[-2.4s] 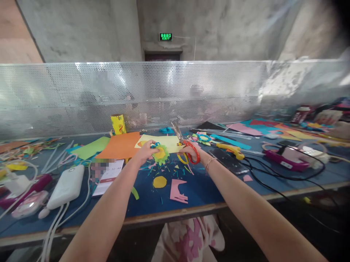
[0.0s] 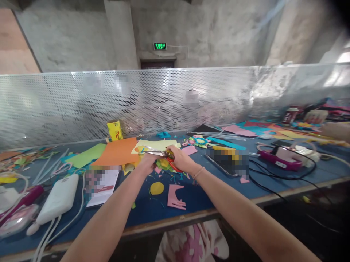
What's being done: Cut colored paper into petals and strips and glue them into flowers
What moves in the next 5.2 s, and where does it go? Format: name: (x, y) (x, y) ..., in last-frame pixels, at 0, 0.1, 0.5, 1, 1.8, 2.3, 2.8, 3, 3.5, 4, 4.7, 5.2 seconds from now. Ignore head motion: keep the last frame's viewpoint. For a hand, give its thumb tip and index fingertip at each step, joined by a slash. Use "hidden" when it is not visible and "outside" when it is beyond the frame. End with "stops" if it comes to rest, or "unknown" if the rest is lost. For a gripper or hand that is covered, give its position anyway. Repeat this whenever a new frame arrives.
red and yellow handled scissors: (167, 156) (167, 156) (181, 144) (190, 161) (188, 163) stops
green and yellow paper flower: (162, 164) (162, 163) (162, 162) (159, 161) (163, 163) (158, 161) (157, 161) (155, 160) (152, 161) (152, 164) (154, 174) (147, 170)
pale yellow paper strip: hidden hidden (172, 151) (171, 151) (170, 152) (169, 153) hidden hidden hidden (170, 159) (172, 178) (170, 165)
left hand: (167, 154)/(165, 151) (167, 155)/(165, 152) (166, 157)/(163, 153) (162, 157)/(159, 153) (165, 159)/(163, 156) (159, 158)/(159, 152) (157, 157)/(157, 152) (156, 157)/(156, 153) (152, 157)/(153, 152) (157, 160)/(157, 155) (158, 170)/(163, 165) (147, 166)/(152, 162)
right hand: (172, 159)/(165, 152) (171, 159)/(165, 153) (175, 147)/(177, 140) (183, 152)/(184, 154) (172, 159)/(168, 160) (181, 151)/(175, 153) (183, 145)/(183, 148) (185, 150)/(181, 151) (179, 149)/(175, 151) (177, 149)/(171, 148) (170, 177)/(166, 173) (171, 168)/(172, 163)

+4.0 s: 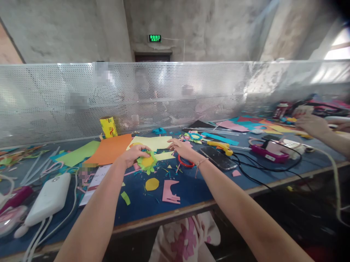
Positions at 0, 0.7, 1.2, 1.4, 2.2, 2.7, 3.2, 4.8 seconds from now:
green and yellow paper flower: (147, 161) (147, 172) (141, 167) stops
pale yellow paper strip: (165, 156) (167, 174) (165, 162) (163, 160) (156, 166) stops
notched pink paper scrap: (170, 192) (170, 192) (170, 192) (170, 192) (170, 196) (168, 194) (162, 154) (168, 161)
left hand: (151, 157)/(152, 151) (153, 166)/(158, 161) (142, 163)/(148, 159) (151, 155)/(151, 155) (157, 160)/(156, 162) (158, 162)/(158, 163) (160, 160)/(161, 155) (162, 164)/(159, 164)
right hand: (172, 145)/(166, 144) (165, 173)/(161, 170) (166, 164)/(167, 160) (166, 162)/(164, 157) (170, 192)/(168, 184) (169, 189)/(169, 186) (165, 153)/(166, 154) (177, 149)/(177, 151)

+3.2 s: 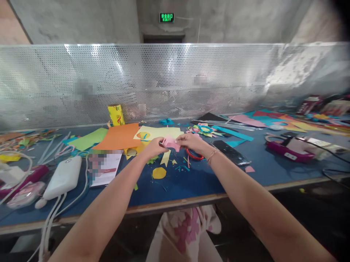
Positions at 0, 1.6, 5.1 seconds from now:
red and yellow handled scissors: (194, 154) (194, 154) (186, 141)
notched pink paper scrap: (171, 144) (176, 152) (193, 140)
left hand: (168, 150)/(169, 145) (170, 154)/(166, 154) (117, 140)/(112, 140)
right hand: (174, 143)/(175, 145) (186, 140)/(186, 142) (181, 147)/(178, 140)

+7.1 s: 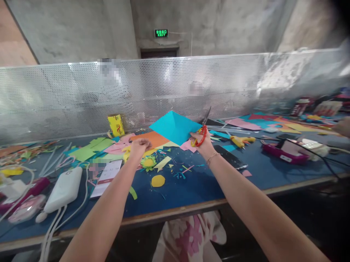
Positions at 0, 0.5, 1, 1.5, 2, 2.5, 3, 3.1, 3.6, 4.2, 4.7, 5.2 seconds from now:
red and yellow handled scissors: (202, 131) (194, 136) (185, 141) (181, 142) (172, 147) stops
bright blue paper sheet: (175, 128) (167, 127) (157, 126) (148, 128) (125, 125) (128, 124) (131, 124) (131, 124) (129, 124) (128, 125) (132, 124) (135, 125)
left hand: (152, 142)/(149, 141) (163, 146)/(162, 150) (162, 139)/(162, 141) (165, 141)/(165, 140) (148, 135)/(150, 136) (151, 135)/(152, 138) (152, 135)/(152, 137) (152, 135)/(152, 137) (152, 135)/(152, 138) (153, 135)/(150, 136) (154, 136)/(154, 138) (155, 138)/(156, 139)

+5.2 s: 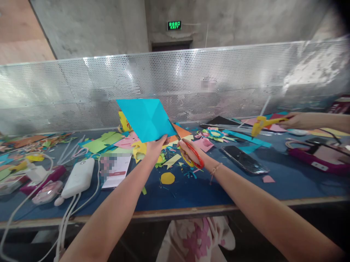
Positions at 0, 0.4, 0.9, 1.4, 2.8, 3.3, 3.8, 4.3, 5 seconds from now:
red and yellow handled scissors: (185, 146) (185, 146) (186, 147) (188, 147) hidden (189, 146) (191, 146) stops
bright blue paper sheet: (147, 119) (146, 122) (147, 122) (151, 121) (155, 121) (156, 121) (159, 122) (160, 123) (162, 124)
left hand: (167, 134)/(167, 135) (164, 132)/(165, 134) (166, 133)/(168, 139) (168, 134)/(170, 143) (171, 136)/(171, 144) (172, 136)/(171, 144) (173, 137)/(173, 148) (174, 138)/(174, 148) (176, 140)/(176, 150)

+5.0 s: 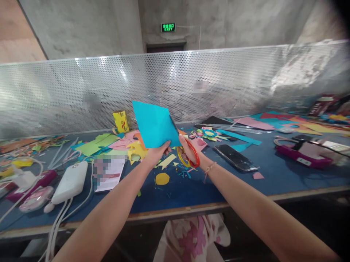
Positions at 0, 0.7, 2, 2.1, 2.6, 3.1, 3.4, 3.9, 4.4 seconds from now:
red and yellow handled scissors: (186, 148) (188, 148) (193, 150) (194, 149) (195, 149) (196, 148) (195, 151) (198, 149) (198, 149)
bright blue paper sheet: (156, 125) (157, 127) (166, 132) (167, 131) (168, 132) (148, 137) (138, 140) stops
left hand: (170, 140)/(170, 151) (173, 143)/(172, 153) (177, 148)/(175, 158) (177, 149)/(175, 160) (179, 150)/(176, 159) unknown

